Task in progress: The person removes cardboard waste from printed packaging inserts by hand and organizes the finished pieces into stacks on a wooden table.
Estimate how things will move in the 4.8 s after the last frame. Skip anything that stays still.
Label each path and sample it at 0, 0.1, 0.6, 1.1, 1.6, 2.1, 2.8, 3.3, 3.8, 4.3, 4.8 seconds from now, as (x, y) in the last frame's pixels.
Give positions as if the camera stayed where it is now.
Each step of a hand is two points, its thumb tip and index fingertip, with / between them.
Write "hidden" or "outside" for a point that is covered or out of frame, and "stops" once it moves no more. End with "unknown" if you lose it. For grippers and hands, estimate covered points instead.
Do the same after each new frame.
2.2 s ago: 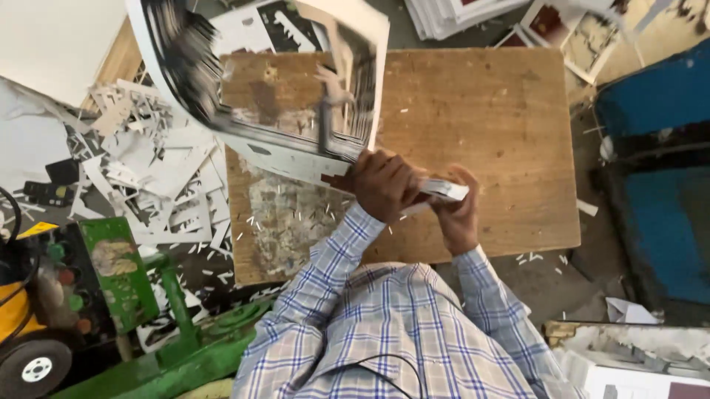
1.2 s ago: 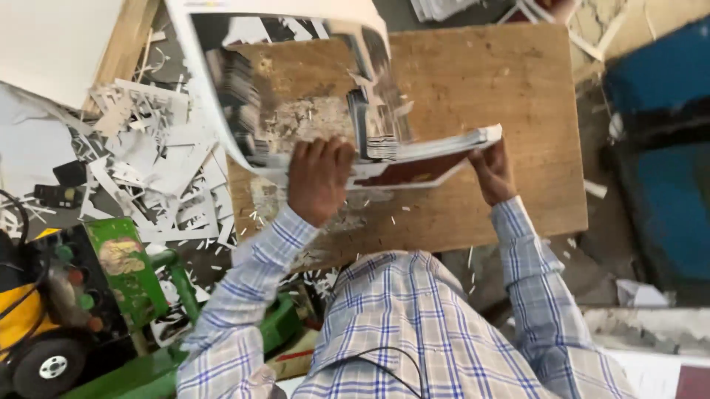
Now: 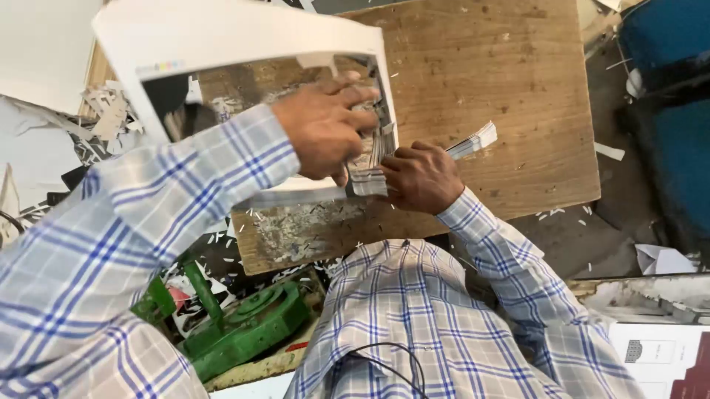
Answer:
stack of maroon and white printed sheets: (361, 183) (361, 195) (377, 184) (377, 197) (417, 169) (397, 194) (389, 186) (382, 195) (381, 195) (419, 194) (463, 190)
bunch of black and white cardboard waste frames: (250, 72) (245, 91) (286, 144) (291, 160) (216, 135) (212, 107) (232, 152) (206, 164) (195, 164) (197, 189) (54, 136)
left hand: (342, 187)/(327, 164) (342, 193)/(315, 174) (355, 204)/(334, 202) (351, 216)/(344, 208) (359, 211)/(314, 225) (83, 65)/(93, 92) (161, 239)/(200, 226) (234, 212)/(232, 165) (265, 197)/(266, 188) (223, 228)/(247, 245) outside
right hand: (374, 196)/(393, 177) (391, 193)/(394, 183) (391, 209)/(388, 157) (376, 213)/(377, 181) (365, 162)/(378, 155) (386, 182)/(404, 167) (394, 187)/(417, 165) (396, 197)/(417, 171) (303, 228)/(317, 198) (382, 234)/(378, 206) (387, 216)/(390, 192)

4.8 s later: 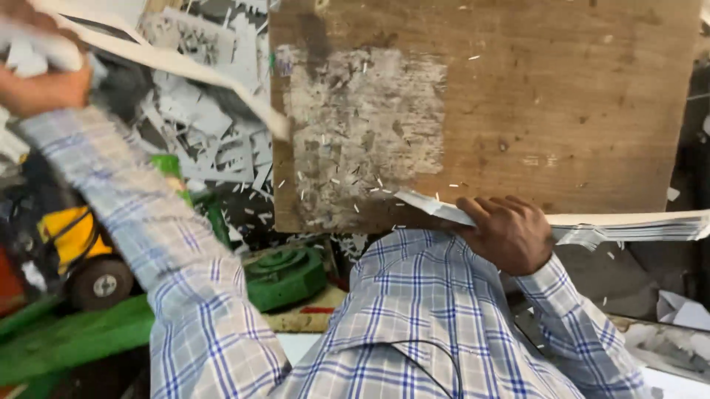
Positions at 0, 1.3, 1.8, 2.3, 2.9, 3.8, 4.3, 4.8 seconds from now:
stack of maroon and white printed sheets: (549, 225) (571, 193) (516, 172) (506, 178) (459, 182) (443, 188) (437, 128) (439, 81)
bunch of black and white cardboard waste frames: (133, 50) (213, 53) stops
left hand: outside (451, 171)/(448, 149) (416, 136)/(388, 76) (419, 146)/(407, 117) (402, 148)/(378, 145) (392, 163)/(370, 158) unknown

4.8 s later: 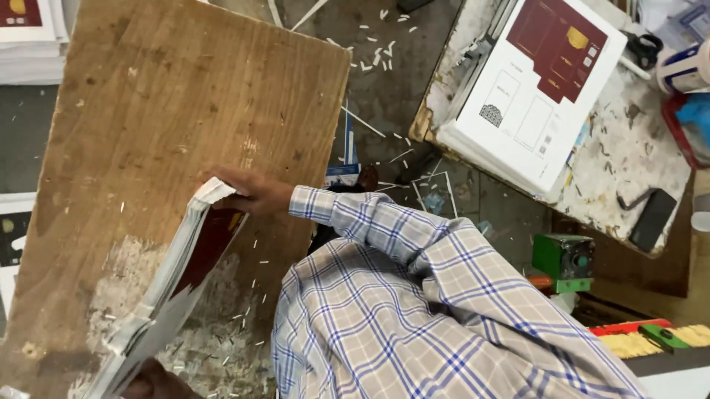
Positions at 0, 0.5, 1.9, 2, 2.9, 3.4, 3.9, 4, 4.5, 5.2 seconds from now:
stack of maroon and white printed sheets: (166, 288) (189, 315) (131, 342) (124, 347) (131, 364) (145, 358) (150, 365) (160, 357) (203, 324) outside
left hand: (143, 366)/(143, 363) outside (190, 304)/(197, 301) (178, 308)/(186, 306) (199, 314)/(206, 318) (134, 366)/(80, 359) (104, 369)/(83, 367) (140, 370)/(82, 365) (213, 331)/(196, 320) (430, 63)/(404, 46)
right hand: (219, 208)/(199, 178) (273, 196)/(254, 176) (214, 282)/(202, 267) (214, 281)/(201, 267) (217, 290)/(200, 276) (217, 290)/(200, 269) (216, 302)/(192, 281) (219, 302)/(191, 284) (296, 285)/(291, 276) (523, 124)/(517, 107)

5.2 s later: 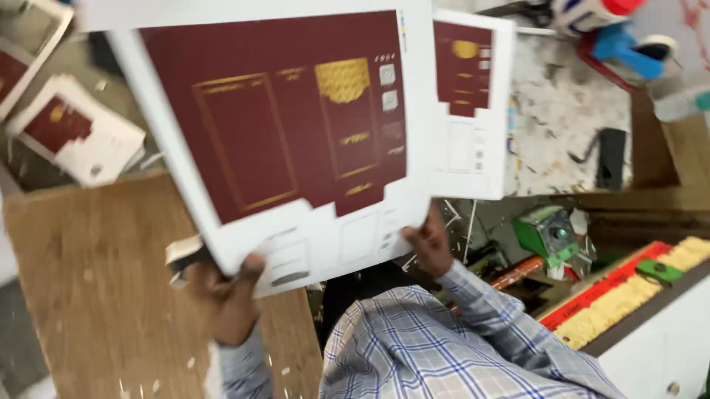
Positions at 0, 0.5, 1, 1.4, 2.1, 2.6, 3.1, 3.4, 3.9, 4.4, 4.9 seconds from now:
stack of maroon and white printed sheets: (294, 144) (481, 54) (493, 33) (486, 47) (529, 36) (509, 17) (510, 32) (515, 39) (555, 31) stops
stack of printed sheets with cut-out frames: hidden hidden hidden hidden hidden hidden hidden hidden (182, 232) (168, 300) (142, 372)
left hand: (256, 261)/(232, 248) (423, 96)/(416, 109) (455, 58)/(440, 60) (444, 53)/(422, 56) (452, 100)/(428, 101) (464, 119)/(463, 130) (478, 87)/(474, 111) (487, 102)/(481, 123) (454, 131)/(454, 132) (227, 386)/outside outside
right hand: (405, 230)/(404, 203) (548, 121)/(547, 112) (537, 125)/(546, 106) (553, 125)/(550, 114) (581, 126)/(557, 130) outside outside outside outside (363, 212)/(346, 207) (261, 266)/(225, 261)

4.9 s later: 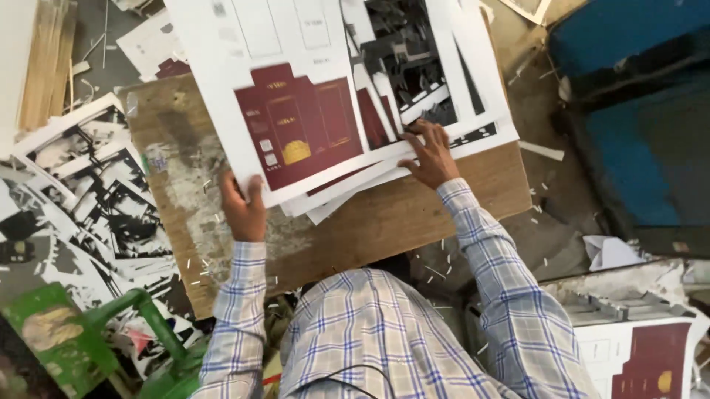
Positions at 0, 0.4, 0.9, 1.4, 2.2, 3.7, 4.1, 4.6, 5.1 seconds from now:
stack of printed sheets with cut-out frames: (322, 78) (313, 78) (330, 93) (333, 90) (334, 83) (346, 147) (338, 158) (318, 202) (300, 245)
left hand: (256, 175)/(242, 171) (243, 150)/(232, 131) (295, 182)/(279, 171) (285, 193)/(276, 187) (282, 146)/(291, 143) (299, 103)/(271, 68) (321, 96)/(302, 69) (200, 187)/(188, 162) (209, 222)/(198, 198)
right hand: (400, 162)/(405, 129) (413, 137)/(403, 123) (423, 155)/(414, 117) (415, 146)/(406, 116) (415, 148)/(407, 110) (390, 228)/(379, 224) (386, 237)/(378, 233) (429, 229)/(433, 219) (415, 227)/(413, 197)

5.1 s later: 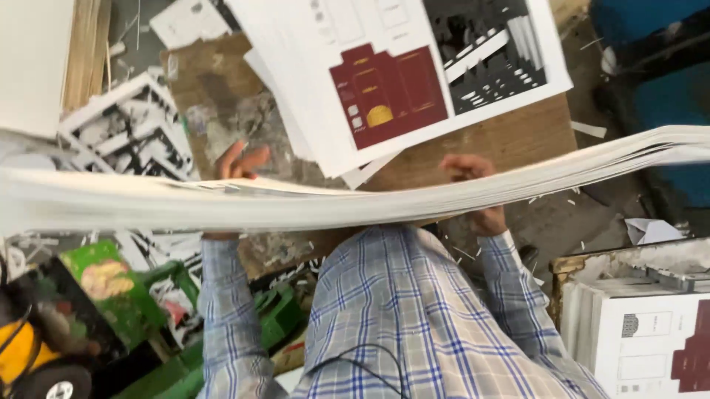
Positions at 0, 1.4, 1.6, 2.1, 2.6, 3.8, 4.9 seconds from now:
stack of printed sheets with cut-out frames: (355, 205) (323, 176) (321, 170) (332, 165) (355, 142) (330, 156) (297, 192)
left hand: (260, 184)/(249, 159) (424, 196)/(410, 171) (427, 193)/(414, 178) (425, 192)/(414, 188) (406, 188)/(393, 190) (403, 194)/(388, 199) (341, 220)/(301, 191)
right hand: (467, 195)/(465, 167) (450, 167)/(440, 151) (434, 167)/(453, 121) (453, 207)/(446, 182) (424, 211)/(425, 204) (444, 221)/(441, 198) (431, 185)/(431, 171)

